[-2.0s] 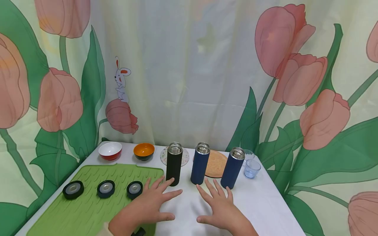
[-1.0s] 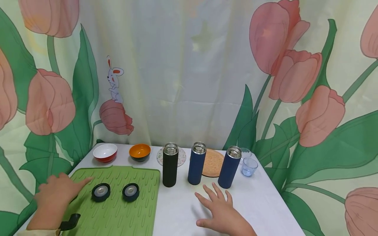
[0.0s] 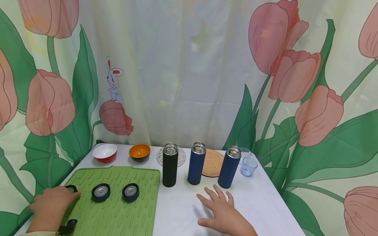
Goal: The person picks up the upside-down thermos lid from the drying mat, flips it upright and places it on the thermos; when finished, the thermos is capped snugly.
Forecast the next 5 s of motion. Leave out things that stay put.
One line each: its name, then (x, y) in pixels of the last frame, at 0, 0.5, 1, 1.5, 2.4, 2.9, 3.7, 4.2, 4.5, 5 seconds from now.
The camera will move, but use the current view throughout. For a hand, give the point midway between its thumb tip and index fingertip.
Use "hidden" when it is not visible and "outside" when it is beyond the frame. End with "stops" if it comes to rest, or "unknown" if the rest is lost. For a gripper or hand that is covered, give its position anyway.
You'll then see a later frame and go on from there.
black thermos lid with steel top: (69, 191) (71, 190) (103, 177) (147, 183) (177, 198) (180, 202) (181, 201) (183, 197) (181, 200) (180, 200)
left hand: (71, 198) (71, 196) (103, 182) (148, 184) (178, 201) (182, 206) (184, 204) (179, 205) (178, 198) (181, 198)

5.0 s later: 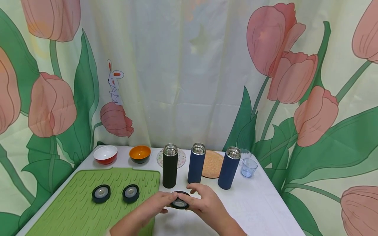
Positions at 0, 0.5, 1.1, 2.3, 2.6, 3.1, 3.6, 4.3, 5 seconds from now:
black thermos lid with steel top: (180, 200) (178, 194) (180, 195) (167, 184) (161, 157) (171, 144) stops
left hand: (181, 198) (180, 195) (183, 198) (171, 184) (164, 159) (173, 146) (173, 148) (172, 148) (174, 145)
right hand: (184, 202) (184, 195) (185, 196) (171, 165) stops

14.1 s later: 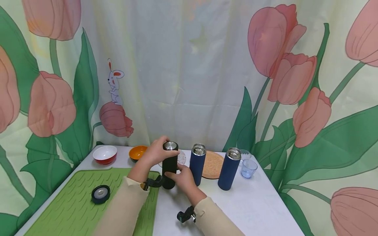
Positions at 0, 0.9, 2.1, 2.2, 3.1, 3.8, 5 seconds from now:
left hand: (176, 149) (176, 149) (176, 150) (175, 150) (174, 149) (157, 173) (104, 199)

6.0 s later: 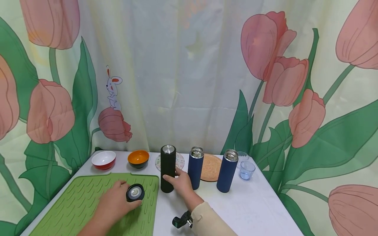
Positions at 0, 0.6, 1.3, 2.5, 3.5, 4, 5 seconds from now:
dark blue thermos lid: (135, 193) (158, 192) (171, 196) (170, 195) (174, 188) (174, 189) (198, 154)
left hand: (136, 196) (160, 196) (174, 201) (172, 191) (176, 190) (178, 191) (202, 154)
right hand: (169, 172) (174, 185) (176, 197) (174, 196) (178, 189) (202, 167) (198, 168)

